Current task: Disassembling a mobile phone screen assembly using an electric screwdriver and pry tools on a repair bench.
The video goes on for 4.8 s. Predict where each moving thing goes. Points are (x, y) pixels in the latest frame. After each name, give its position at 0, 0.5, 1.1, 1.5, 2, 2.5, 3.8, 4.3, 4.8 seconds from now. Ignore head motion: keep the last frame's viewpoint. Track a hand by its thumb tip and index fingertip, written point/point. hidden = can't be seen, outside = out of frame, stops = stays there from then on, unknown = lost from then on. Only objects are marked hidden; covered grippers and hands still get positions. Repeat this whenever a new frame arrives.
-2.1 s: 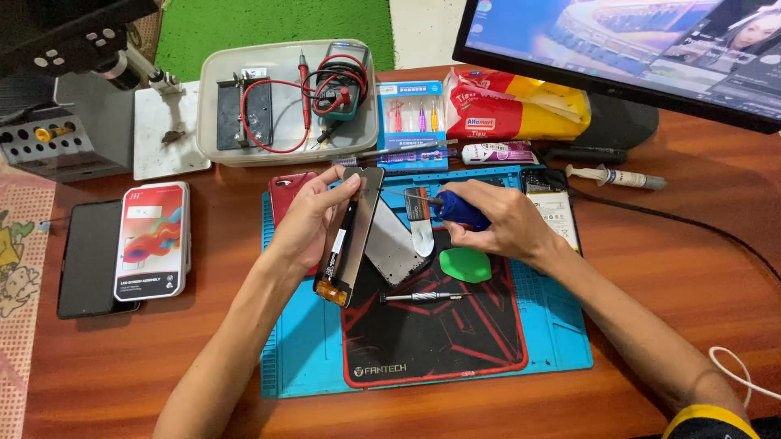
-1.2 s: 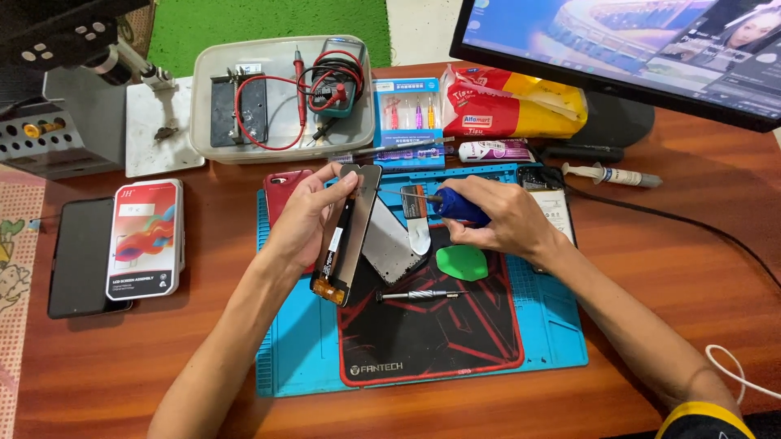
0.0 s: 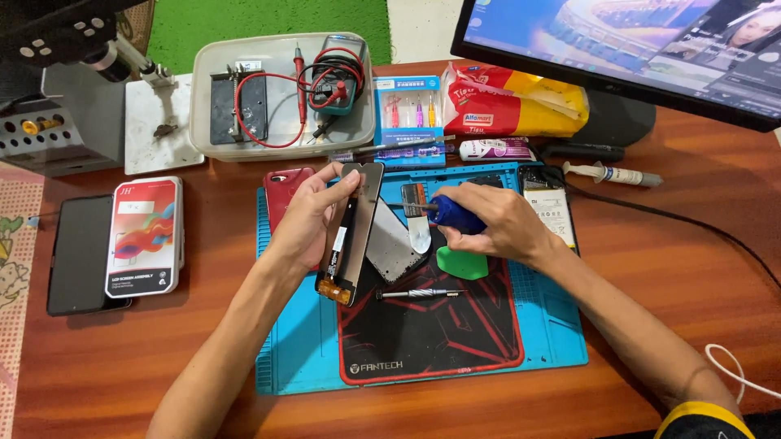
phone LCD panel with orange flex cable: (351, 233) (347, 225) (352, 234) (351, 230) (348, 228) (346, 224) (337, 210) (358, 197) (337, 180)
blue electric rotary screwdriver: (455, 215) (445, 228) (453, 220) (454, 216) (452, 220) (441, 234) (438, 236) (462, 207) (444, 218)
left hand: (355, 173)/(353, 177) (346, 167)/(345, 173) (357, 174)/(353, 181) (358, 173)/(356, 181) (351, 169)/(349, 177) (350, 165)/(348, 175) (328, 157)/(329, 166) (339, 171)/(332, 168) (334, 172)/(332, 151)
right hand: (442, 226)/(434, 196) (433, 242)/(427, 213) (439, 232)/(432, 201) (438, 228)/(434, 198) (439, 232)/(431, 202) (432, 248)/(423, 219) (427, 251)/(416, 222) (453, 203)/(440, 199) (435, 234)/(422, 204)

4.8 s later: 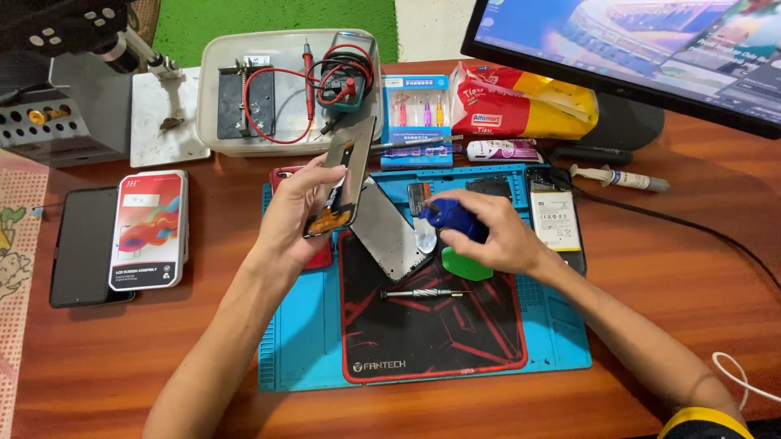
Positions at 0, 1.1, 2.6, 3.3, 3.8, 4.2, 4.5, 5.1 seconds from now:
phone LCD panel with orange flex cable: (345, 178) (346, 175) (348, 177) (347, 178) (339, 165) (401, 217) (429, 235) (467, 262)
blue electric rotary screwdriver: (453, 218) (448, 229) (449, 236) (449, 238) (469, 211) (511, 194) (517, 196) (510, 205)
left hand: (343, 170)/(341, 148) (348, 171)/(341, 138) (344, 172)/(341, 140) (346, 172)/(341, 141) (339, 164)/(323, 130) (399, 227)/(393, 186) (416, 238)/(411, 212) (447, 276)/(442, 230)
right hand: (443, 234)/(430, 204) (438, 242)/(428, 214) (439, 250)/(427, 221) (438, 255)/(425, 225) (460, 216)/(443, 197) (522, 151)/(484, 172) (528, 151)/(497, 173) (512, 158)/(487, 180)

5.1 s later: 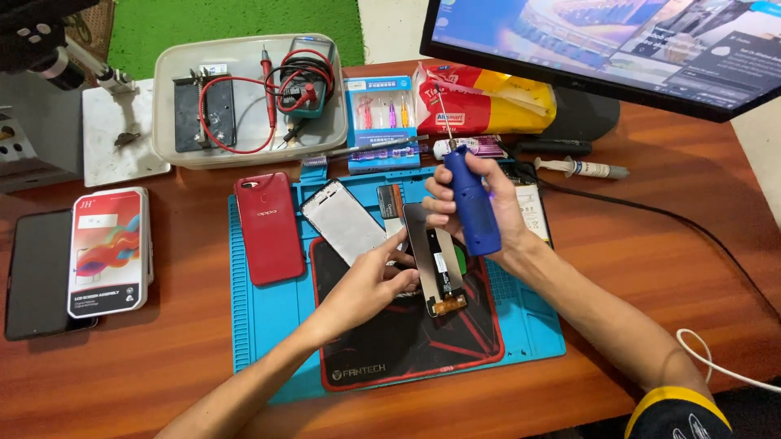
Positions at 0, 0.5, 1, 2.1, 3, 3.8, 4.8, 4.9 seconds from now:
blue electric rotary screwdriver: (472, 201) (445, 233) (446, 240) (452, 222) (449, 220) (451, 207) (461, 252) (462, 261)
left hand: (416, 276)/(410, 230) (424, 266)/(431, 245) (422, 269)/(429, 261) (399, 246)/(398, 238) (356, 201)/(351, 201) (360, 143)/(366, 134) (377, 269)/(372, 270) (367, 286)/(362, 289)
right hand: (470, 155)/(448, 177) (438, 190)/(418, 210) (442, 202)/(419, 216) (450, 177)/(430, 197) (438, 178)/(422, 198) (429, 168)/(424, 190) (446, 281)/(452, 266) (453, 291)/(452, 277)

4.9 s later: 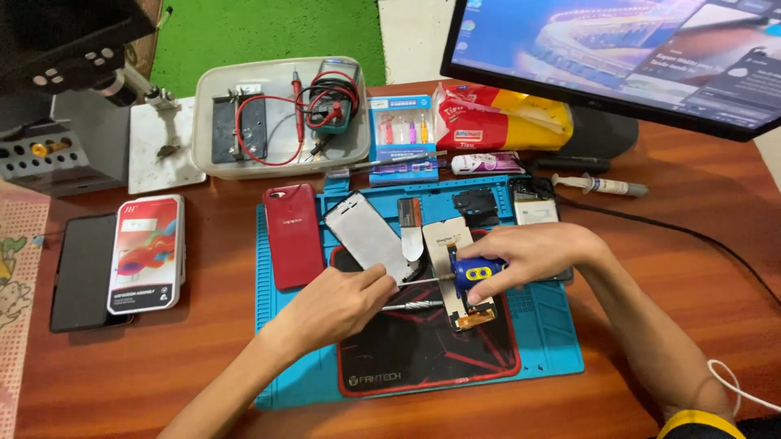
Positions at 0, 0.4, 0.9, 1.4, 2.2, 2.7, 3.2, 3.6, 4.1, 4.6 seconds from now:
blue electric rotary screwdriver: (478, 271) (482, 274) (489, 270) (491, 271) (486, 275) (500, 211) (478, 217) (478, 217) (474, 217) (438, 253)
red Oppo phone back cover: (294, 237) (294, 237) (294, 237) (294, 237) (294, 237) (294, 237) (291, 237) (280, 246) (241, 288) (235, 294)
left hand: (385, 292)/(381, 295) (383, 297)/(382, 301) (383, 299)/(382, 303) (385, 298)/(384, 304) (380, 303)/(382, 307) (301, 215)/(305, 213) (293, 212)/(293, 206) (273, 210)/(275, 214) (246, 248)/(249, 254) (232, 257)/(233, 254)
right hand: (469, 300)/(468, 287) (475, 304)/(465, 290) (482, 302)/(468, 289) (486, 305)/(477, 290) (479, 306)/(472, 295) (483, 240)/(503, 230) (461, 247)/(476, 235) (462, 244)/(489, 231) (458, 243)/(490, 230) (426, 279)/(419, 252)

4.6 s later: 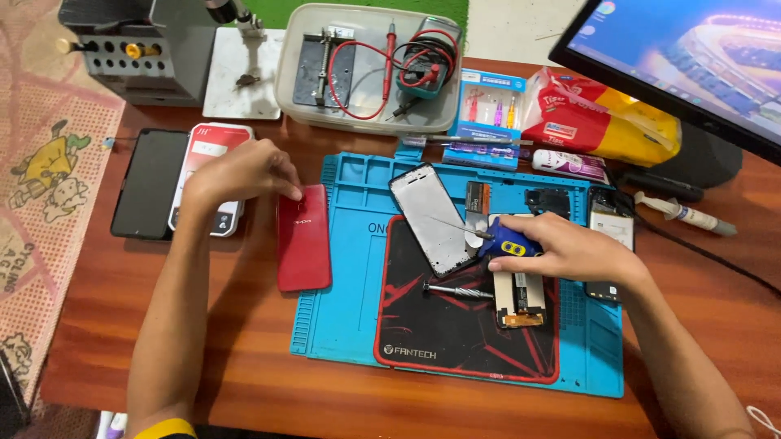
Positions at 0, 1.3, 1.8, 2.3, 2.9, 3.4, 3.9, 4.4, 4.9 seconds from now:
blue electric rotary screwdriver: (511, 244) (536, 221) (510, 239) (525, 222) (643, 188) (536, 212) (533, 214) (526, 222) (523, 227)
silver phone midframe with black rim: (433, 221) (433, 221) (433, 221) (436, 220) (412, 175) (409, 209) stops
left hand: (298, 200)/(298, 198) (415, 208)/(393, 179) (412, 203)/(383, 188) (443, 221)/(418, 170) (380, 117)/(426, 127) (401, 144)/(443, 184) (408, 152)/(440, 190) (407, 148)/(439, 188) (401, 151)/(436, 190)
right hand: (495, 268)/(488, 239) (515, 244)/(520, 224) (482, 254)/(476, 239) (499, 234)/(497, 224) (646, 154)/(605, 156) (519, 227)/(518, 191) (519, 224)/(518, 196) (515, 231)/(512, 205) (508, 238)/(506, 212)

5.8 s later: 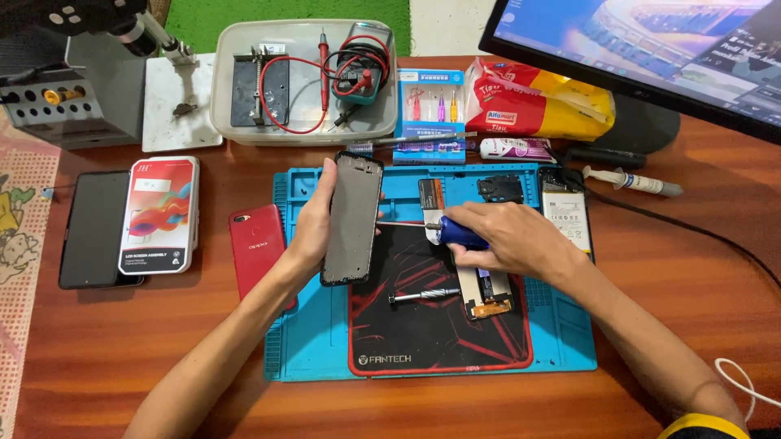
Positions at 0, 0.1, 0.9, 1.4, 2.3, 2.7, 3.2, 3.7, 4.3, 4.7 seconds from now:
silver phone midframe with black rim: (351, 219) (351, 219) (358, 214) (353, 202) (354, 202) (355, 201) (352, 200) (349, 200) stops
left hand: (327, 162)/(378, 182) (325, 163)/(378, 183) (326, 156)/(382, 179) (322, 154)/(376, 173) (328, 156)/(376, 183) (330, 158)/(375, 184) (324, 156)/(372, 178) (318, 153)/(373, 176) (313, 152)/(367, 169) (311, 155)/(364, 171)
right hand: (450, 245)/(448, 224) (448, 248)/(446, 225) (457, 235)/(454, 205) (457, 235)/(451, 208) (453, 239)/(449, 214) (453, 240)/(451, 218) (452, 245)/(448, 222) (455, 238)/(448, 214) (452, 248)/(447, 225) (447, 257)/(443, 230)

